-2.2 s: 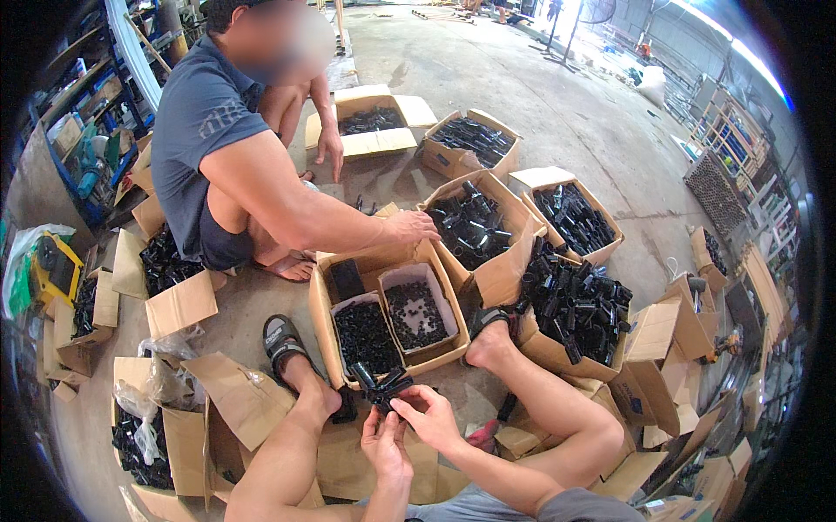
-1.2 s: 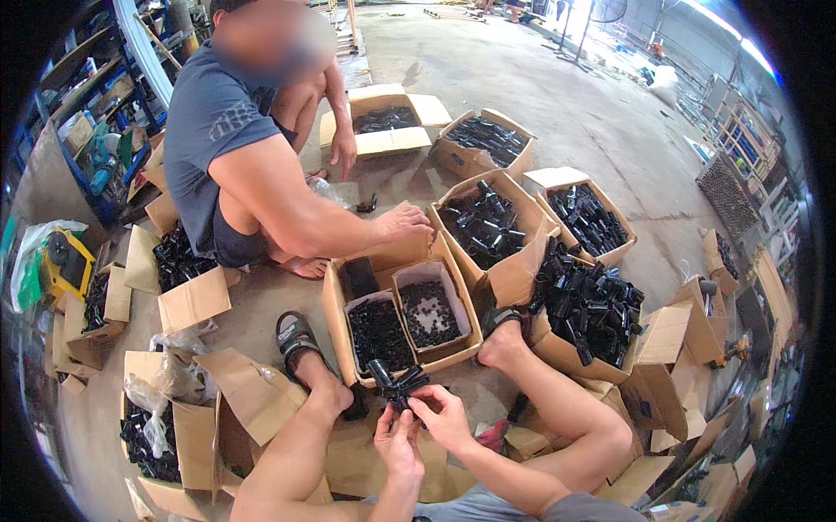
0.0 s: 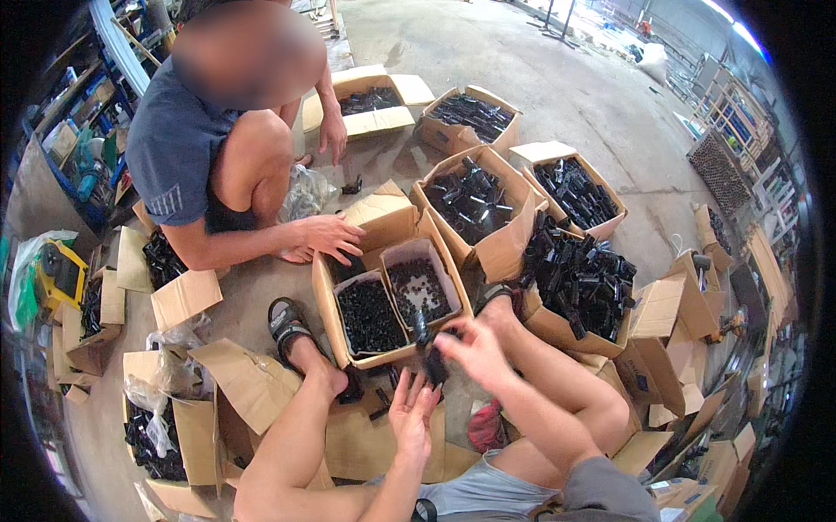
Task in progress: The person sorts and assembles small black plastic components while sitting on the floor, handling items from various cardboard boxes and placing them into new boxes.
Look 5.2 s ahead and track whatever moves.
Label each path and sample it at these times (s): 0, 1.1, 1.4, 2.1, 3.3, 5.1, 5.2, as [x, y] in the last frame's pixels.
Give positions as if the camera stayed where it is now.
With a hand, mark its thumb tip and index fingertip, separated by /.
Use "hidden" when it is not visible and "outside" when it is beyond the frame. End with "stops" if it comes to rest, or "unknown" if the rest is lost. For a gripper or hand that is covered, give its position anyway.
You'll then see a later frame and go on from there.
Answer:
stack of nested black brackets: hidden hidden hidden hidden [295, 428] [248, 443] [245, 443]
nearly empty cardboard box with long flaps: [246, 415] [246, 415] [246, 415] [246, 415] [274, 427] stops
left hand: [427, 390]/[409, 372] [369, 337]/[362, 329] [362, 323]/[361, 323] [346, 379]/[347, 367] [321, 468]/[308, 443] [272, 436]/[251, 424] [272, 434]/[251, 423]
right hand: [439, 340]/[441, 332] [423, 358]/[420, 335] [433, 391]/[434, 374] [431, 396]/[433, 376] [424, 414]/[425, 405] [439, 405]/[425, 379] [439, 404]/[425, 378]

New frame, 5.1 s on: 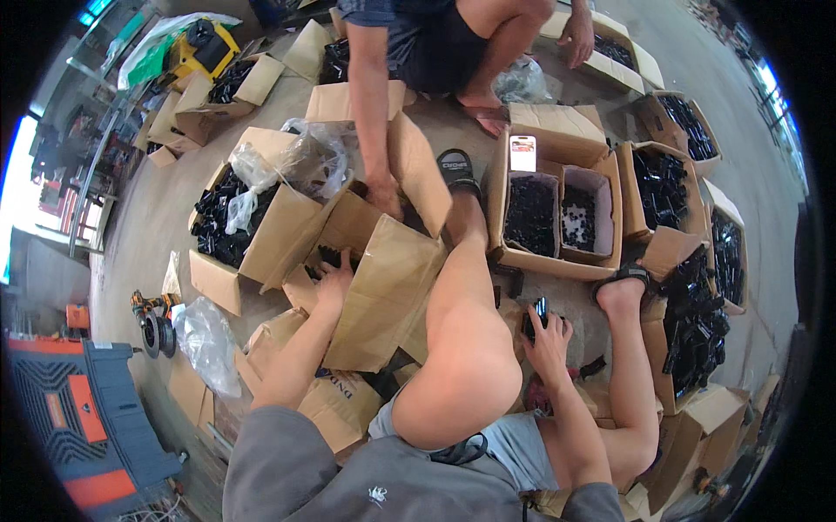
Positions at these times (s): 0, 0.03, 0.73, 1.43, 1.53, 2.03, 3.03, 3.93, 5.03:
short stack of black brackets: [536, 317] [534, 316] [533, 313] [552, 307] stops
stack of nested black brackets: [329, 261] [326, 260] [331, 250] [546, 353] [537, 352] [511, 335] hidden [562, 315] [562, 315]
empty cardboard box: [696, 433] [696, 433] [696, 433] [696, 433] [696, 433] [696, 433] [678, 449] [670, 446] [688, 444]
nearly empty cardboard box with long flaps: [366, 261] [363, 261] [399, 249] [399, 249] [399, 249] hidden hidden hidden hidden
left hand: [357, 268]/[342, 246] [357, 267]/[343, 246] [304, 260]/[313, 215] [559, 357]/[543, 329] [552, 351]/[532, 324] [474, 356]/[508, 339] [542, 362]/[569, 341] [533, 357]/[555, 337] [563, 358]/[572, 349]
right hand: [525, 337]/[534, 306] [525, 337]/[534, 305] [521, 333]/[535, 300] [554, 315]/[578, 287] [564, 312]/[588, 291] [724, 407]/[722, 401] [658, 483]/[664, 488] [656, 444]/[646, 463] [687, 482]/[683, 491]

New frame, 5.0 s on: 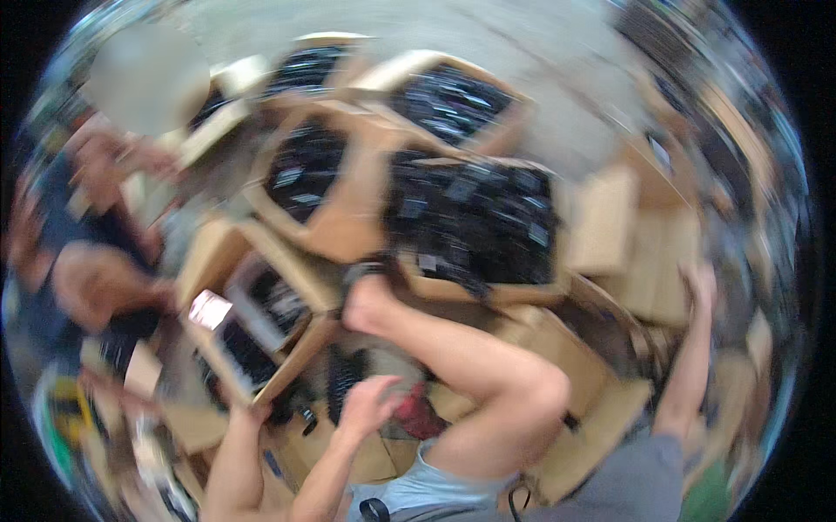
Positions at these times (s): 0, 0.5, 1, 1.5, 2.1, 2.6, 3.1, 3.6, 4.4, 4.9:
empty cardboard box: [643, 248] [690, 310] stops
cardboard box packed with stacked brackets: [604, 326] [604, 326] [597, 253] [602, 267] [609, 270] [610, 269] [610, 269] [608, 265] [612, 258] [597, 254]
left hand: [396, 395]/[395, 379] [387, 385]/[387, 373] [550, 351]/[572, 322] [577, 316]/[568, 266] [578, 322]/[568, 270] unknown
right hand: [685, 272]/[691, 277] [729, 333]/[730, 342] [540, 256]/[550, 236] [651, 280]/[661, 283] [623, 249]/[640, 265] [626, 260]/[639, 269] [623, 259]/[638, 265] [617, 255]/[633, 257] [619, 232]/[628, 228] [610, 225]/[615, 224]

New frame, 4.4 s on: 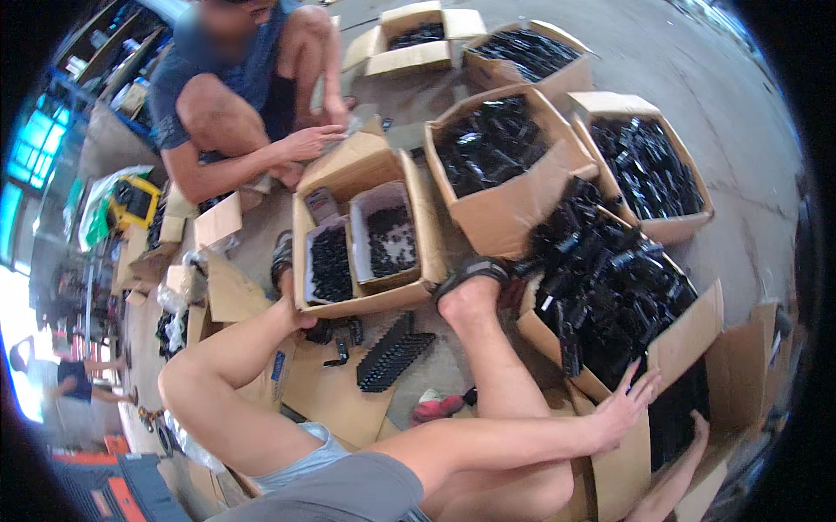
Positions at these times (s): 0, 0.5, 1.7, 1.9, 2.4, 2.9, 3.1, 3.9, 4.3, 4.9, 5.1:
stack of nested black brackets: hidden hidden hidden hidden [683, 441] [717, 430] [680, 347] [403, 197] hidden hidden hidden
cardboard box packed with stacked brackets: [679, 407] [671, 394] [674, 406] [674, 408] [679, 421] [682, 431] [675, 435] stops
left hand: [618, 442]/[650, 392] [636, 423]/[654, 392] unknown
right hand: [699, 386]/[707, 388] [697, 375]/[701, 376] [695, 412]/[693, 426] [698, 410]/[694, 416] [686, 427]/[684, 427] [718, 408]/[717, 408] [674, 341]/[676, 330] [393, 214]/[423, 162] [751, 403]/[745, 399] [684, 426]/[681, 434] [685, 432]/[678, 433]

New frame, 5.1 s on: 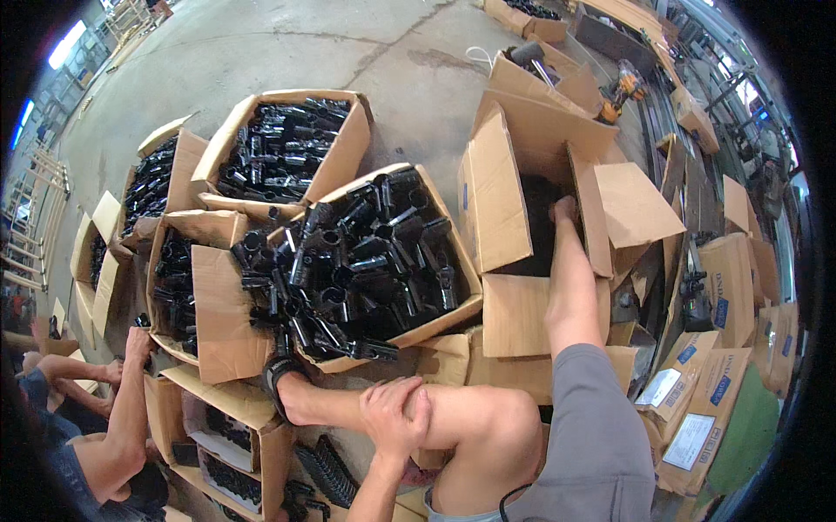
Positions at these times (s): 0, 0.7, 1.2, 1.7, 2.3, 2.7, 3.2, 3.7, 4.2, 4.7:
stack of nested black brackets: [324, 476] [324, 476] [324, 476] [324, 476] [324, 476] [327, 491] [347, 497] stops
stack of nested black brackets: hidden hidden [537, 198] [545, 194] [410, 298] [358, 441] [344, 435] [345, 452] stops
left hand: [421, 394]/[417, 383] [415, 395]/[411, 384] [421, 395]/[416, 383] [422, 393]/[417, 380] [398, 426]/[380, 417] [341, 441]/[318, 429] [328, 454]/[307, 447] [323, 464]/[299, 457] [323, 465]/[296, 459] [320, 467]/[294, 463]
right hand: [555, 198]/[553, 205] [523, 198]/[551, 186] [525, 206]/[550, 192] [540, 194]/[553, 193] [429, 285]/[402, 270] [347, 461]/[351, 426] [336, 452]/[338, 411] [531, 229]/[536, 221] [491, 191]/[526, 179] [487, 198]/[524, 175]

